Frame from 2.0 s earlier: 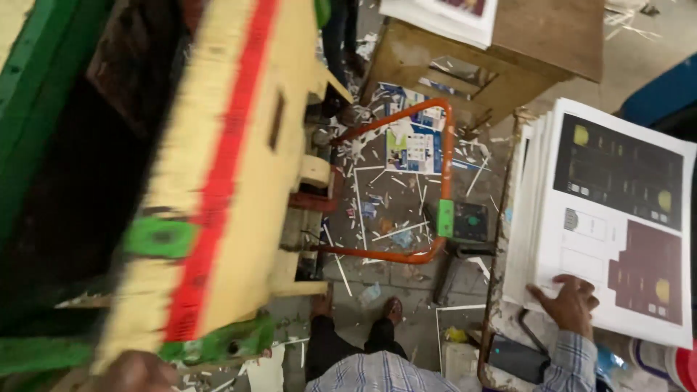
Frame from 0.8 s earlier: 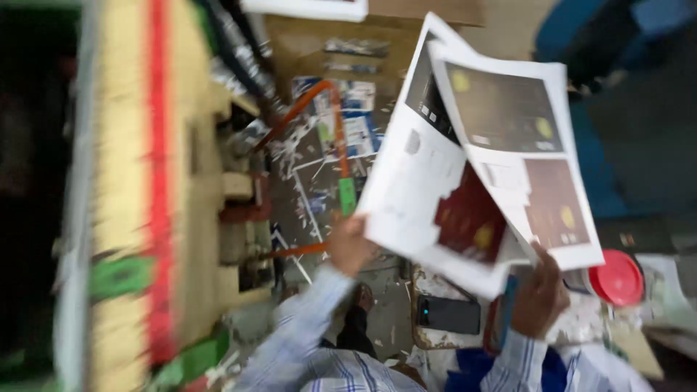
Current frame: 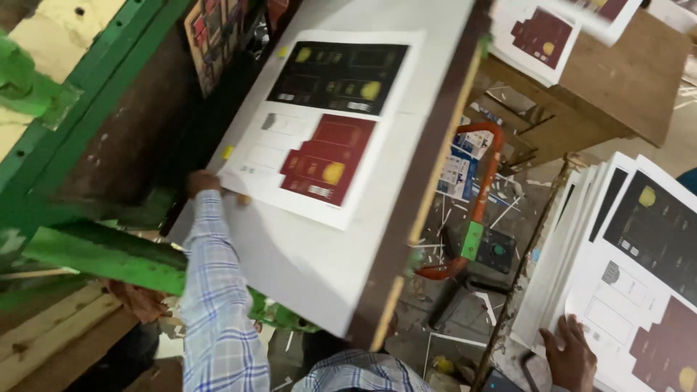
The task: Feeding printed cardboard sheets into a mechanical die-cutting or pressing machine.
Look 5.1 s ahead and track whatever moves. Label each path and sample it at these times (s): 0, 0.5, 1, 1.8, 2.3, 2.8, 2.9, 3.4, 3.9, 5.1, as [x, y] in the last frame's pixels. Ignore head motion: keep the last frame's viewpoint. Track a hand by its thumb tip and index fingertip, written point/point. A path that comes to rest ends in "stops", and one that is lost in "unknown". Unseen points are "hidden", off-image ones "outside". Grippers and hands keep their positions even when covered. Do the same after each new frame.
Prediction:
printed cardboard sheet: [321, 122] hidden hidden [548, 45] stops
printed cardboard sheet: [643, 272] [687, 295] [633, 309] [459, 175] [334, 124] hidden hidden hidden hidden hidden
printed cardboard sheet: hidden hidden [678, 291] [678, 291] [678, 291] [678, 291] outside outside outside outside
left hand: [219, 173]/[207, 168] [322, 303]/[329, 276] [487, 319]/[486, 294] [296, 226]/[296, 197] [223, 178]/[214, 172] unknown
right hand: [541, 327]/[561, 317] [611, 356]/[613, 340] outside/[586, 380] [478, 304]/[498, 273] [395, 211]/[402, 186] [555, 339]/[583, 338] [553, 346]/[574, 346] [592, 346]/[610, 342] [660, 371]/outside [567, 332]/[575, 333]

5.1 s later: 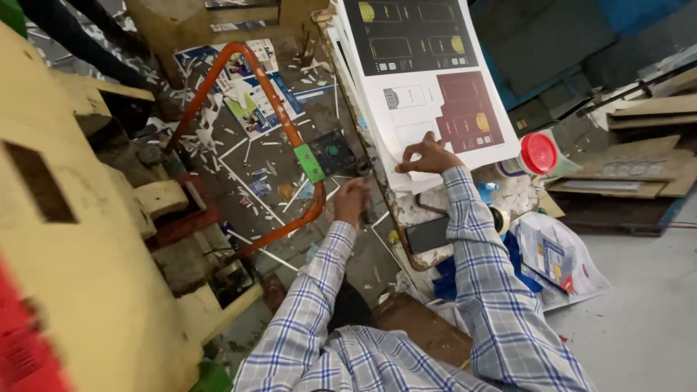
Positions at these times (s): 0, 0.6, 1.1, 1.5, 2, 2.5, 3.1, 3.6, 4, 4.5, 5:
printed cardboard sheet: [427, 78] [396, 122] [192, 154] [14, 143] [64, 190] hidden hidden hidden outside stops
printed cardboard sheet: hidden [400, 97] [400, 97] [400, 97] [400, 97] [400, 97] [424, 91] [373, 124] [46, 148] [9, 204] hidden
left hand: [359, 185]/[361, 180] [324, 207]/[324, 200] [79, 384]/[25, 355] outside [12, 368]/[5, 364] outside [371, 206]/[376, 210] [331, 241]/[319, 203] outside outside [69, 349]/[75, 324]
right hand: [398, 174]/[407, 166] [459, 192]/[471, 175] [342, 232]/[342, 200] [178, 206]/[169, 156] [182, 213]/[162, 191] [384, 176]/[396, 163] [371, 187]/[379, 166] [458, 173]/[455, 169] [207, 185]/[199, 143] [130, 193]/[105, 174] [361, 179]/[375, 167]

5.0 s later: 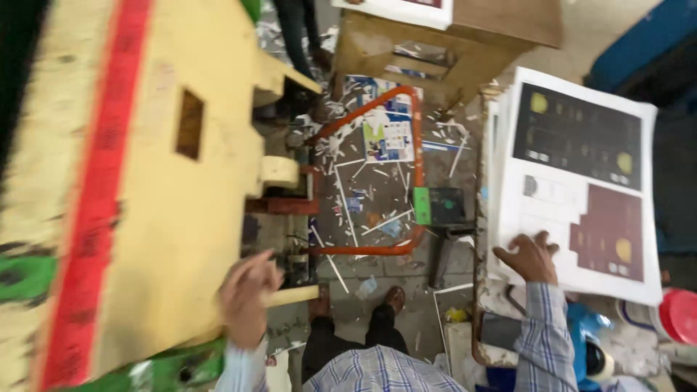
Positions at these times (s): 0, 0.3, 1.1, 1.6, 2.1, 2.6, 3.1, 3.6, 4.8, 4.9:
printed cardboard sheet: [577, 185] [612, 195] [488, 173] [234, 133] hidden hidden hidden outside stops
printed cardboard sheet: hidden hidden [533, 184] [533, 184] [533, 184] outside [635, 201] [295, 121] hidden hidden
left hand: [258, 273]/[265, 256] [447, 246]/[449, 243] [290, 256]/[279, 229] [164, 217]/[158, 203] unknown
right hand: [495, 253]/[513, 250] [500, 255]/[510, 253] [471, 282]/[480, 255] [323, 204]/[329, 173] [494, 233]/[516, 220] [506, 253]/[517, 253] [524, 319]/[551, 309] [398, 227]/[416, 185] [493, 246]/[508, 241] [491, 247]/[505, 242]

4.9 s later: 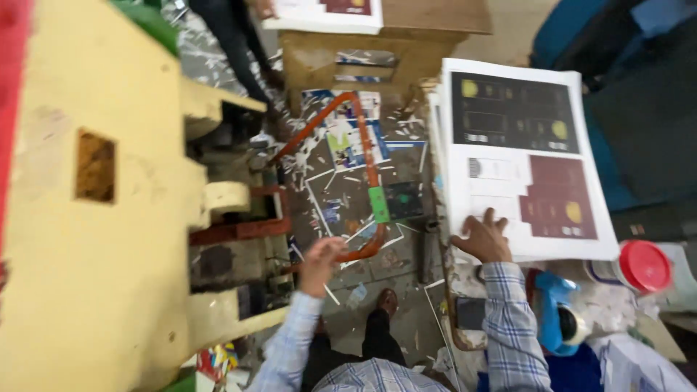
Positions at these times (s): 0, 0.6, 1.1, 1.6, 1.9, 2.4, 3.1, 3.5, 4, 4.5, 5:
printed cardboard sheet: [523, 161] [476, 185] [244, 130] [182, 153] outside stops
printed cardboard sheet: hidden [500, 155] [500, 155] [500, 155] [500, 155] [521, 157] [434, 191] [189, 139] [179, 135] hidden hidden
printed cardboard sheet: hidden hidden hidden hidden hidden hidden [460, 153] [460, 153] [460, 153] [460, 153] [529, 141]
left hand: [337, 244]/[343, 242] [384, 239]/[385, 233] [145, 277]/[135, 256] [96, 268]/[91, 256] [24, 391]/[34, 368] [349, 235]/[355, 228] [339, 259]/[336, 244] [110, 290]/[104, 268] [116, 238]/[113, 227] [188, 351]/[195, 330] [449, 236]/[453, 239]
right hand: [454, 240]/[467, 232] [514, 294]/[536, 281] [358, 238]/[367, 203] [259, 214]/[254, 190] [383, 213]/[389, 194] [454, 238]/[466, 235] [474, 306]/[484, 286] [336, 235]/[347, 195] [270, 209]/[269, 179] [436, 241]/[460, 228] [452, 231]/[461, 228]

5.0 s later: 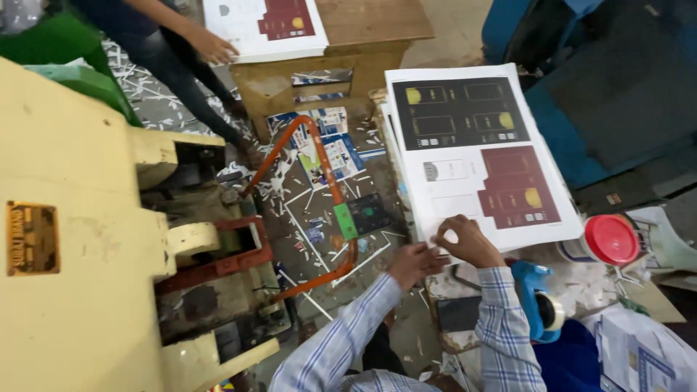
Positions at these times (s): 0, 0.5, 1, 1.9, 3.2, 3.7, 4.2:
printed cardboard sheet: [479, 158] [402, 200] [142, 192] hidden [259, 21] stops
printed cardboard sheet: hidden [476, 158] [476, 158] [476, 158] [215, 171] [167, 199] hidden
left hand: [435, 249]/[441, 250] [313, 286]/[310, 266] [85, 335]/[73, 319] unknown
right hand: [437, 243]/[445, 237] [461, 304]/[470, 285] [270, 252]/[266, 213] [440, 244]/[457, 231] [314, 246]/[318, 205] [241, 240]/[230, 214] [423, 239]/[443, 223]

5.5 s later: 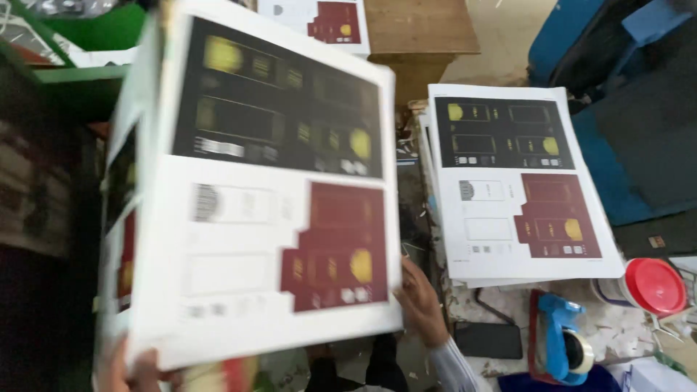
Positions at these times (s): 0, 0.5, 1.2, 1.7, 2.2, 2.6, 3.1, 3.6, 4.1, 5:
printed cardboard sheet: [272, 191] [165, 223] hidden hidden hidden [310, 8] [310, 8] [310, 8] [310, 8] hidden
printed cardboard sheet: [517, 180] [517, 180] [517, 180] [517, 180] [523, 172] [214, 189] [179, 184] hidden hidden [84, 230]
printed cardboard sheet: hidden hidden hidden hidden hidden [477, 167] [477, 167] [477, 167] [516, 154] [182, 178]
left hand: [155, 341]/[150, 320] [170, 322]/[146, 301] [367, 263]/[356, 230] [377, 289]/[374, 269] [458, 244]/[459, 237] [180, 317]/[183, 301] [107, 293]/[107, 281] [197, 313]/[208, 299] [451, 248]/[457, 244] [142, 311]/[124, 291]
right hand: [393, 289]/[400, 258] [284, 253]/[284, 228] [321, 207]/[332, 157] [450, 242]/[469, 225] [523, 244]/[526, 233] [366, 240]/[374, 204] [252, 211]/[251, 191] [447, 249]/[465, 237] [457, 238]/[465, 232] [335, 253]/[347, 216]

